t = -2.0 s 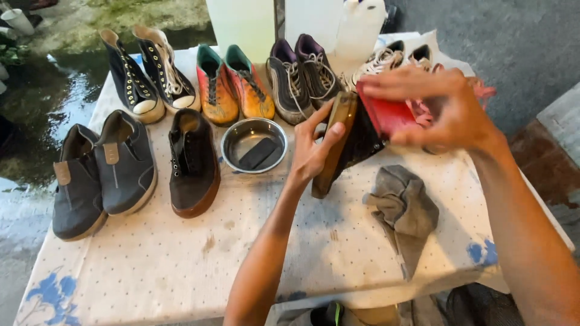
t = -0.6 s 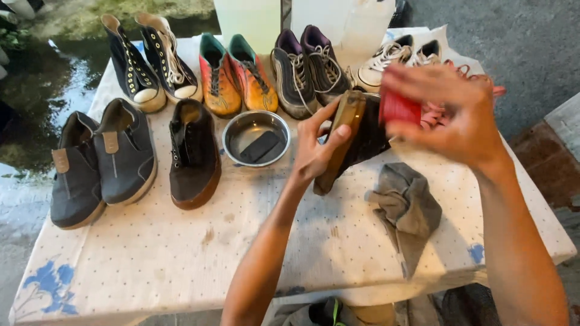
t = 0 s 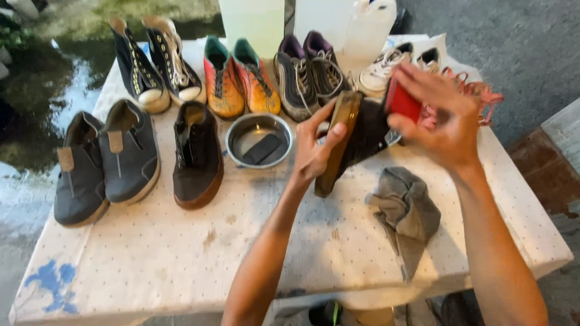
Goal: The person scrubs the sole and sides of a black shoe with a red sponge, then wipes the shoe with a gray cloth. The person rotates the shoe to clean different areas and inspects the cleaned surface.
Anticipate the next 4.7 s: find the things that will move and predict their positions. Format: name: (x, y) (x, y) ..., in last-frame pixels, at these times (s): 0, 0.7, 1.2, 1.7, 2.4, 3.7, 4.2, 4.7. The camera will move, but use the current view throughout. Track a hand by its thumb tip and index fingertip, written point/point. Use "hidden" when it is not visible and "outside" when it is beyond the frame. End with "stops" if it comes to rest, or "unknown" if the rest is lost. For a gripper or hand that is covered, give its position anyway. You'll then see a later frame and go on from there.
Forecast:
black canvas shoe with tan sole: (353, 138) (350, 136) (354, 139) (343, 149) (353, 139) (352, 153) (362, 176) (345, 192)
red scrubbing sponge brush: (404, 102) (400, 102) (407, 100) (383, 114) (405, 77) (416, 135) (442, 113) (395, 179)
left hand: (341, 126)/(339, 96) (336, 124)/(335, 97) (343, 132)/(341, 103) (347, 127)/(345, 97) (345, 124)/(341, 97) (349, 153)/(348, 115) (336, 199)/(343, 144) (328, 218)/(336, 158)
right hand: (389, 126)/(399, 81) (382, 131)/(395, 87) (381, 126)/(388, 87) (362, 148)/(363, 101) (377, 119)/(394, 68) (395, 149)/(398, 106) (394, 142)/(400, 96) (366, 194)/(365, 148)

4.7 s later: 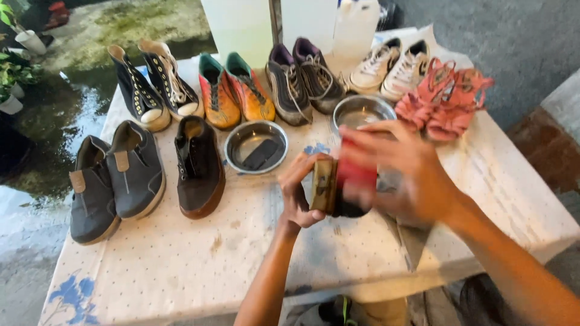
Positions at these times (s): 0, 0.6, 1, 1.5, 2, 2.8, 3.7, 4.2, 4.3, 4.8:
black canvas shoe with tan sole: (335, 188) (324, 206) (302, 211) (314, 234) (296, 234) (342, 216) (342, 184) (344, 174) (343, 173) (354, 183)
red scrubbing sponge brush: (357, 169) (431, 126) (388, 176) (272, 130) (242, 145) (253, 147) stops
gray cloth: (408, 226) (408, 226) (408, 226) (408, 226) (408, 226) (418, 205) (375, 201) (377, 185) (377, 183) (392, 179)
left hand: (319, 215)/(325, 157) (307, 247)/(309, 182) (266, 215)/(289, 194) (291, 289)/(303, 223) (268, 245)/(288, 224) (331, 263)/(324, 195) (339, 188)/(329, 125) (345, 176)/(328, 113) (346, 174)/(329, 113) (360, 176)/(345, 113)
right hand: (355, 188)/(348, 145) (453, 125)/(420, 113) (417, 166)/(388, 160) (261, 147)/(270, 121) (230, 151)/(247, 125) (442, 210)/(440, 195) (394, 199)/(363, 145) (360, 186)/(374, 143) (365, 186)/(377, 149) (377, 152)/(386, 137)

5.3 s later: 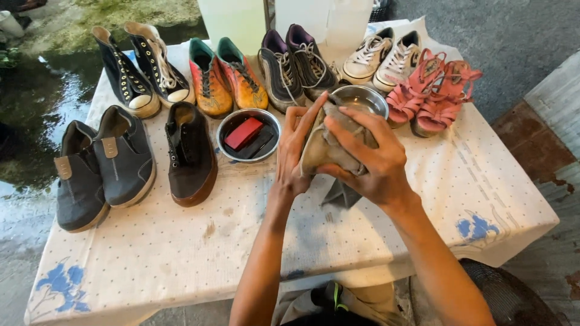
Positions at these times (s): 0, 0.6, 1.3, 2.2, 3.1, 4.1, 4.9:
black canvas shoe with tan sole: (328, 149) (324, 151) (319, 152) (316, 138) (308, 147) (322, 194) (327, 190)
gray cloth: (337, 149) (306, 145) (332, 135) (329, 141) (342, 150) (343, 165) (353, 188)
left hand: (316, 153)/(320, 95) (302, 147)/(310, 91) (318, 136)/(322, 89) (310, 138)/(307, 90) (291, 168)/(274, 114) (351, 233)/(300, 205) (365, 238)/(345, 215)
right hand: (313, 164)/(327, 119) (328, 187)/(312, 134) (336, 131)/(331, 122) (325, 133)/(333, 114) (374, 120)/(366, 101) (396, 149)/(368, 128) (357, 177)/(373, 197)

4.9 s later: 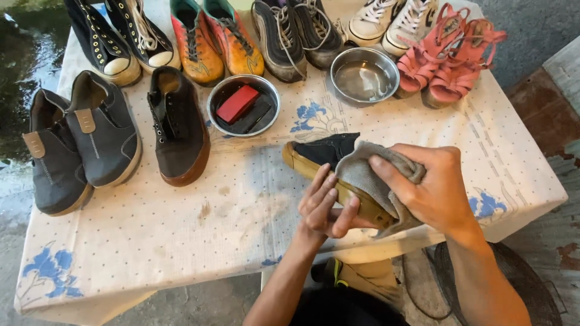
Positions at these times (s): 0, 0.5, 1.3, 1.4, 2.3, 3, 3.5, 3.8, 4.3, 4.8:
black canvas shoe with tan sole: (335, 172) (333, 177) (337, 175) (339, 176) (338, 170) (339, 170) (346, 180) (342, 180) (336, 176) (328, 174)
gray cloth: (381, 181) (383, 195) (390, 184) (390, 185) (386, 198) (392, 195) (403, 180) (394, 186) (386, 188) (374, 186)
left hand: (376, 225)/(356, 201) (344, 214)/(348, 212) (354, 210)/(361, 216) (355, 205)/(364, 216) (373, 216)/(376, 231) (369, 215)/(389, 218) (380, 203)/(383, 215) (370, 208)/(373, 212) (355, 219)/(349, 206) (349, 218)/(341, 197)
right hand: (373, 159)/(389, 181) (369, 212)/(349, 177) (367, 199)/(361, 157) (368, 199)/(359, 161) (375, 193)/(362, 161) (373, 195)/(362, 161) (399, 168)/(382, 142) (386, 177)/(382, 147) (369, 196)/(366, 156) (370, 217)/(371, 136)

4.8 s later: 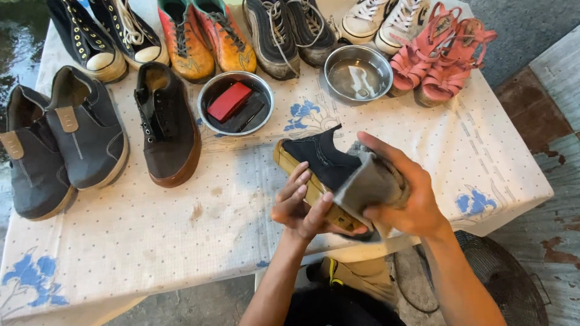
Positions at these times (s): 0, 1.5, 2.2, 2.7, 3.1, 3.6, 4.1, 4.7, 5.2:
black canvas shoe with tan sole: (324, 174) (319, 152) (324, 130) (319, 136) (314, 140) (344, 141) (332, 140) (362, 171) (347, 187)
gray cloth: (372, 186) (390, 175) (404, 145) (391, 153) (441, 166) (472, 169) stops
left hand: (345, 218)/(337, 197) (343, 199)/(294, 142) (336, 158)/(307, 95) (304, 109)/(304, 57) (272, 81)/(288, 60) (309, 90)/(326, 67) (301, 124)/(298, 75) (360, 233)/(319, 162) (344, 218)/(326, 206)
right hand: (368, 217)/(368, 135) (333, 161)/(348, 120) (342, 124)/(364, 94) (347, 97)/(351, 77) (439, 129)/(425, 96) (422, 162)/(401, 136) (352, 149)/(362, 148) (372, 186)/(397, 201) (379, 212)/(363, 171)

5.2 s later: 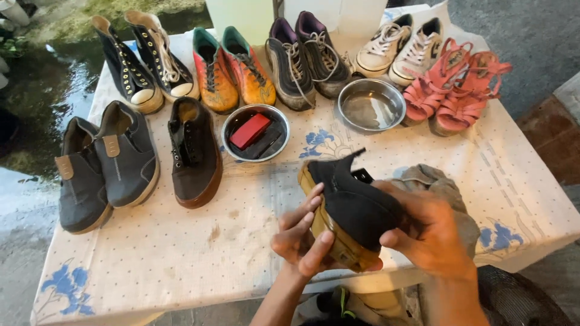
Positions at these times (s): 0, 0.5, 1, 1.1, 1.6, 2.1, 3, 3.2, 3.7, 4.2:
black canvas shoe with tan sole: (352, 212) (345, 212) (358, 226) (363, 223) (372, 193) (368, 202) (368, 208) (366, 207) (370, 207) (372, 204)
left hand: (348, 241)/(329, 229) (348, 252)/(325, 227) (352, 240)/(347, 224) (368, 228)/(348, 227) (360, 186)/(350, 188) (351, 204)/(341, 187) (363, 230)/(351, 185) (366, 228)/(354, 183) (372, 230)/(349, 164) (377, 225)/(361, 183)
right hand: (382, 237)/(369, 198) (366, 233)/(358, 225) (363, 257)/(364, 234) (371, 254)/(364, 232) (362, 261)/(393, 191) (364, 248)/(392, 208) (366, 259)/(388, 216) (364, 258)/(388, 215) (369, 259)/(393, 219) (374, 257)/(392, 218)

